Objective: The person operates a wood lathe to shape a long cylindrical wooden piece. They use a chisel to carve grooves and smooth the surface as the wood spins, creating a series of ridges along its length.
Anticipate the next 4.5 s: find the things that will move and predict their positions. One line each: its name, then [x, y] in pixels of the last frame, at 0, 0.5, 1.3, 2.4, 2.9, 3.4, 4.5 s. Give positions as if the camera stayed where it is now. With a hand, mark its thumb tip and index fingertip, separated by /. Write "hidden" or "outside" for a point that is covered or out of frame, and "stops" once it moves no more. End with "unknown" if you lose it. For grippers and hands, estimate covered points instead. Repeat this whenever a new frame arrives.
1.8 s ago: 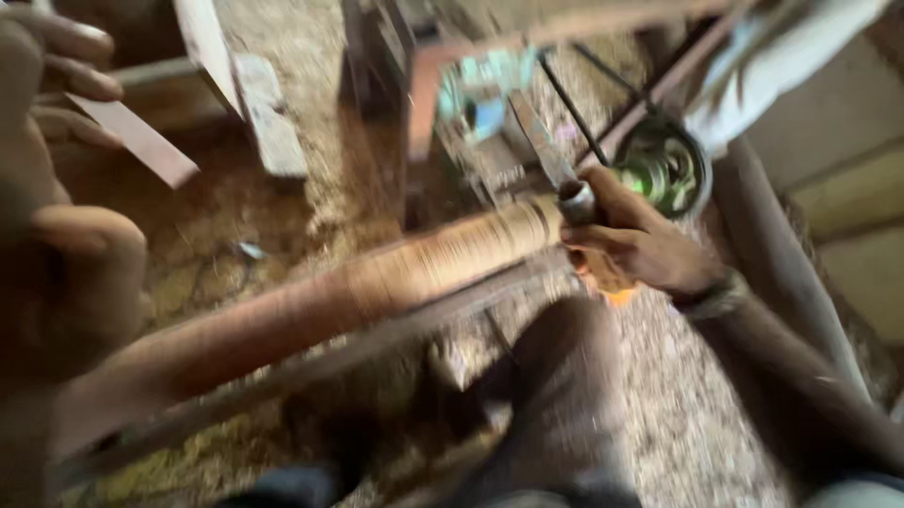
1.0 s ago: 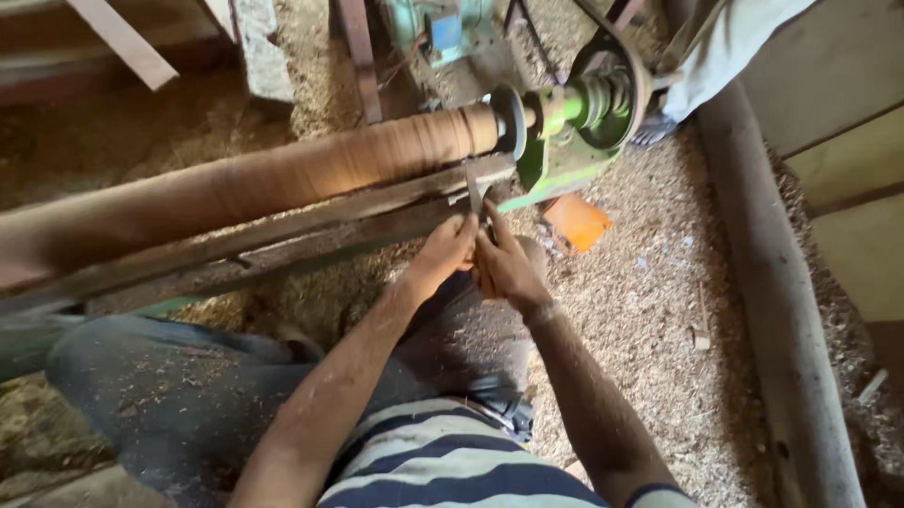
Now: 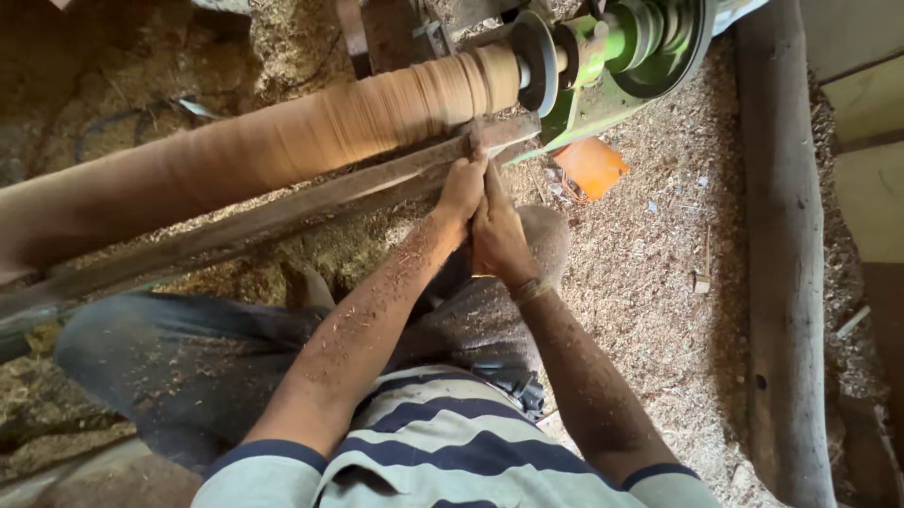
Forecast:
wood-handled chisel: [479, 195] [471, 192] [479, 195] [497, 181] [498, 173] [495, 169] [479, 191]
left hand: [481, 147]/[496, 168] [495, 140]/[502, 167] [483, 141]/[492, 167] [494, 132]/[501, 145] [483, 123]/[494, 137] [479, 118]/[501, 141] [508, 130]/[507, 155]
right hand: [483, 196]/[494, 155] [473, 184]/[497, 154] [483, 201]/[489, 163] [499, 191]/[498, 151] [498, 168]/[490, 142] [498, 162]/[494, 137] [475, 184]/[485, 155]

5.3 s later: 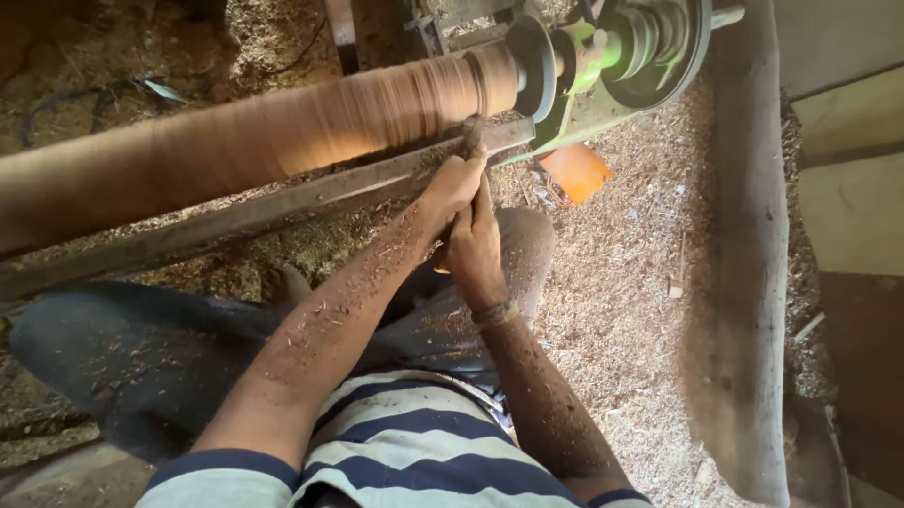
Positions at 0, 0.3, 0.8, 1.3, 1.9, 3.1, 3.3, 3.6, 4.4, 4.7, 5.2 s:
wood-handled chisel: [460, 195] [461, 181] [481, 208] [485, 192] [485, 203] [466, 186] [467, 193] [461, 193] [475, 207] [484, 202] [488, 188]
left hand: [482, 146]/[476, 184] [478, 140]/[482, 175] [475, 160]/[495, 183] [472, 144]/[488, 167] [476, 139]/[497, 168] [478, 155]/[492, 182] [482, 153]/[494, 179] [484, 155]/[494, 178] [483, 166]/[497, 182] [475, 148]/[498, 163] [470, 142]/[493, 170]
right hand: [463, 201]/[479, 166] [464, 181]/[466, 148] [489, 220]/[490, 184] [489, 200]/[486, 170] [486, 191]/[492, 156] [462, 199]/[477, 171] [465, 189]/[486, 165] [466, 200]/[487, 177] [480, 212]/[488, 183] [492, 206]/[491, 171] [496, 194]/[492, 161]

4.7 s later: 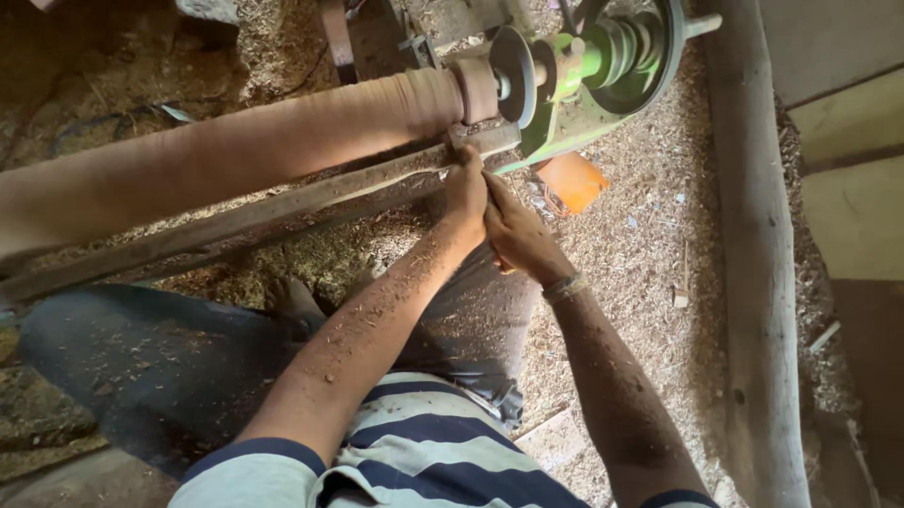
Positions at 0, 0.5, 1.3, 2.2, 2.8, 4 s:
right hand: [485, 201]/[484, 168] [489, 190]/[485, 159] [478, 194]/[485, 163] [465, 200]/[481, 168] [476, 209]/[478, 172] [476, 213]/[480, 176]

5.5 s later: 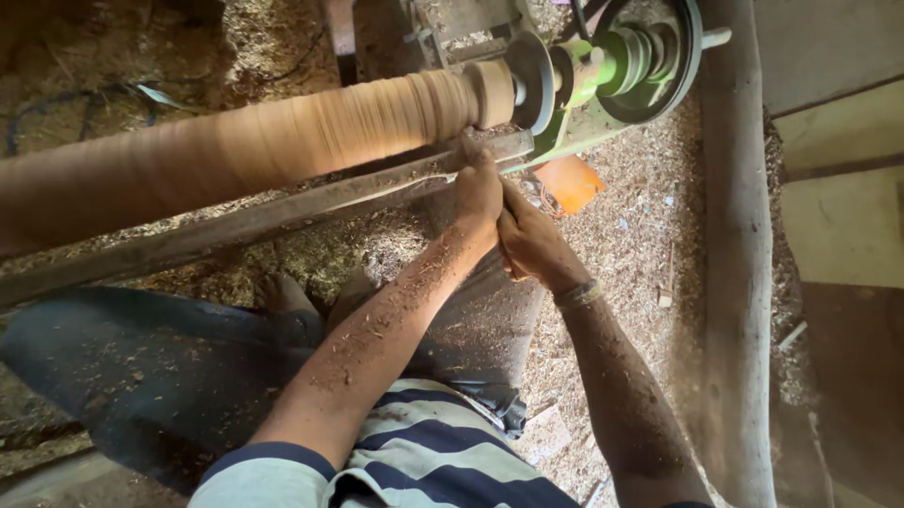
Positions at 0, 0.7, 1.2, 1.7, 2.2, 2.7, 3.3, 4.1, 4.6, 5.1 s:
wood-handled chisel: [489, 206] [476, 213] [472, 215] [485, 210] [480, 211] [481, 211] [473, 214] [457, 225] [452, 226] [449, 227]
left hand: [483, 151]/[502, 177] [478, 160]/[494, 176] [482, 152]/[492, 188] [476, 152]/[494, 174] [467, 157]/[473, 172] [461, 156]/[470, 172] [452, 156]/[465, 175] [435, 168]/[458, 186] [433, 173]/[451, 186] [424, 171]/[449, 184]
right hand: [497, 206]/[493, 173] [486, 225]/[492, 183] [473, 219]/[488, 186] [493, 220]/[492, 182] [486, 226]/[480, 182] [485, 225]/[480, 184] [472, 226]/[465, 181] [460, 233]/[455, 187] [457, 242]/[451, 195] [452, 241]/[443, 195]

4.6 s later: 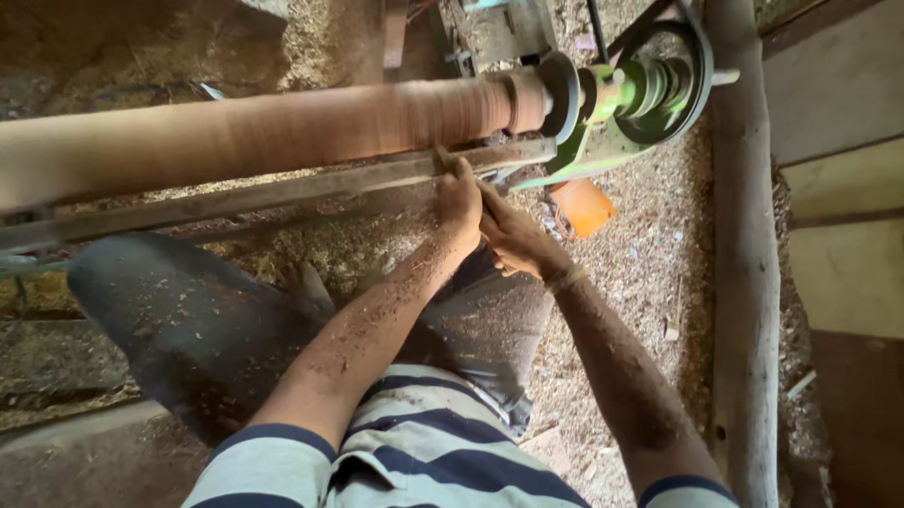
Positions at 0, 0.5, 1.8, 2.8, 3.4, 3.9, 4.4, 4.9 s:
wood-handled chisel: [472, 209] [468, 209] [446, 214] [421, 222] [494, 215] stops
left hand: [459, 161]/[473, 178] [451, 159]/[471, 176] [433, 167]/[451, 181] [401, 179]/[393, 167] [493, 163]/[510, 179] [491, 163]/[506, 189] [495, 158]/[490, 188] [492, 154]/[498, 182]
right hand: [476, 217]/[474, 177] [471, 215]/[467, 177] [450, 223]/[447, 185] [423, 236]/[421, 195] [498, 218]/[499, 183] [496, 200]/[508, 165] [491, 207]/[498, 180] [496, 209]/[494, 174]

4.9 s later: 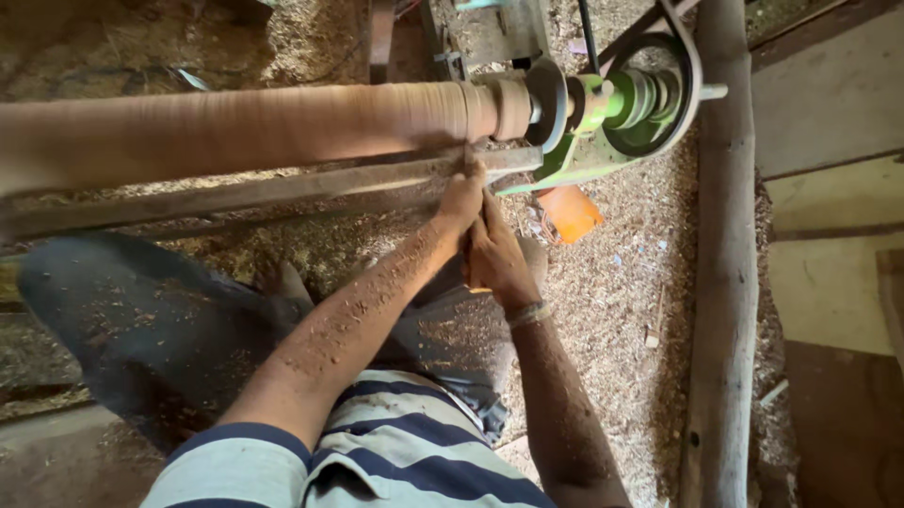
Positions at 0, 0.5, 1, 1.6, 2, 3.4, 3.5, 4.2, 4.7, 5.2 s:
wood-handled chisel: [473, 217] [481, 218] [457, 208] [466, 209] [470, 212] [452, 206] [454, 206] [473, 200] [439, 217] [438, 219]
left hand: [477, 161]/[484, 188] [472, 163]/[489, 181] [473, 149]/[477, 176] [458, 154]/[471, 179] [457, 151]/[467, 175] [475, 151]/[480, 180] [473, 150]/[480, 180] [454, 144]/[478, 170] [429, 160]/[448, 174] [424, 164]/[444, 188]
right hand: [478, 217]/[478, 182] [481, 211]/[474, 183] [460, 204]/[469, 175] [462, 209]/[457, 183] [462, 206]/[457, 179] [450, 206]/[463, 181] [452, 210]/[459, 185] [464, 191]/[458, 168] [437, 222]/[439, 188] [437, 218]/[435, 187]

